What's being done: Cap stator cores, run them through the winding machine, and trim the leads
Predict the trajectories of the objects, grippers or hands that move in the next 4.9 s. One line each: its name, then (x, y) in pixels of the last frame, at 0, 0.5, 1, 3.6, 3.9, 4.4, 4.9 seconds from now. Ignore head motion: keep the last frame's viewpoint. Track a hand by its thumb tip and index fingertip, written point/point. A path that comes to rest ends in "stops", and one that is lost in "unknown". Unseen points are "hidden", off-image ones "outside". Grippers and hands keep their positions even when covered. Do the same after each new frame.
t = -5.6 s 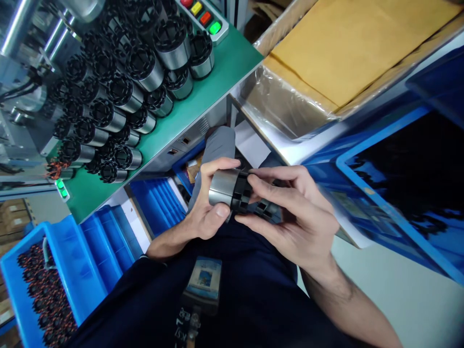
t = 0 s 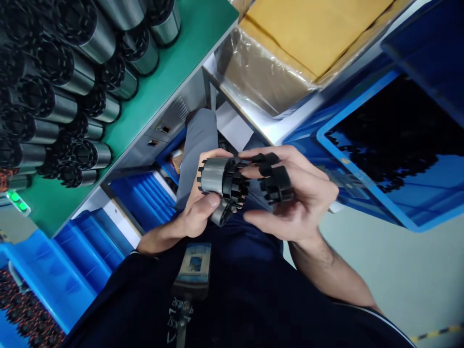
pair of steel stator cores: hidden hidden (219, 182) (158, 169) (115, 130) (115, 118) (95, 73)
black plastic end cap: hidden (228, 179) (236, 185) (184, 159) hidden hidden hidden
black plastic end cap: (274, 180) (258, 187) (268, 195) (193, 194) hidden hidden hidden
right hand: (229, 204)/(239, 175) (226, 198)/(229, 179) (231, 207)/(242, 182) (206, 199)/(203, 183) (204, 205)/(196, 197) (211, 225)/(189, 210) unknown

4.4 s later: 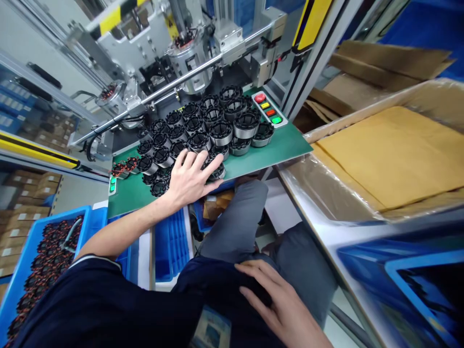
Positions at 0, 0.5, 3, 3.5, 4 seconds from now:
pair of steel stator cores: (212, 170) (225, 153) (225, 153) hidden hidden
left hand: (222, 178)/(222, 158) (258, 197)/(263, 171) unknown

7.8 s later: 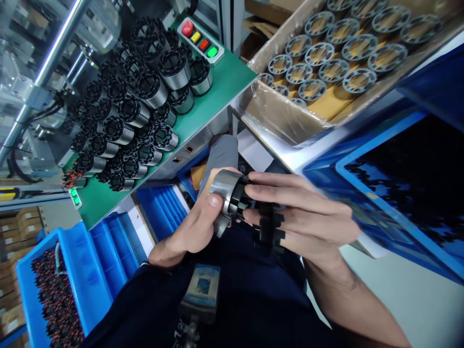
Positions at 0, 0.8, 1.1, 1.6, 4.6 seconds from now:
black plastic end cap: (240, 196) (212, 172) (199, 175) (201, 182) hidden
black plastic end cap: (268, 228) (239, 207) (233, 203) (233, 205) hidden
right hand: (242, 213)/(244, 220) (222, 226)/(242, 191) (218, 222)/(238, 184) (223, 222)/(242, 193) (416, 185)/(445, 152)

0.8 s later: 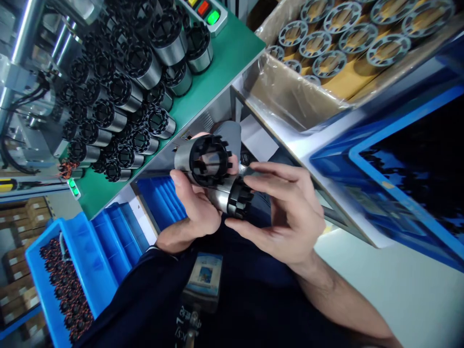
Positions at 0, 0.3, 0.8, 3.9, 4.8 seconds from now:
pair of steel stator cores: (205, 172) (198, 173) (198, 178) hidden (257, 189)
black plastic end cap: (210, 159) (195, 163) (198, 171) hidden hidden
left hand: (159, 159)/(222, 123) (134, 173)/(205, 128) (138, 172)/(196, 147) unknown
right hand: (221, 218)/(244, 181) (217, 214)/(239, 173) (223, 214)/(244, 182) (440, 172)/outside (320, 204)/(367, 180)

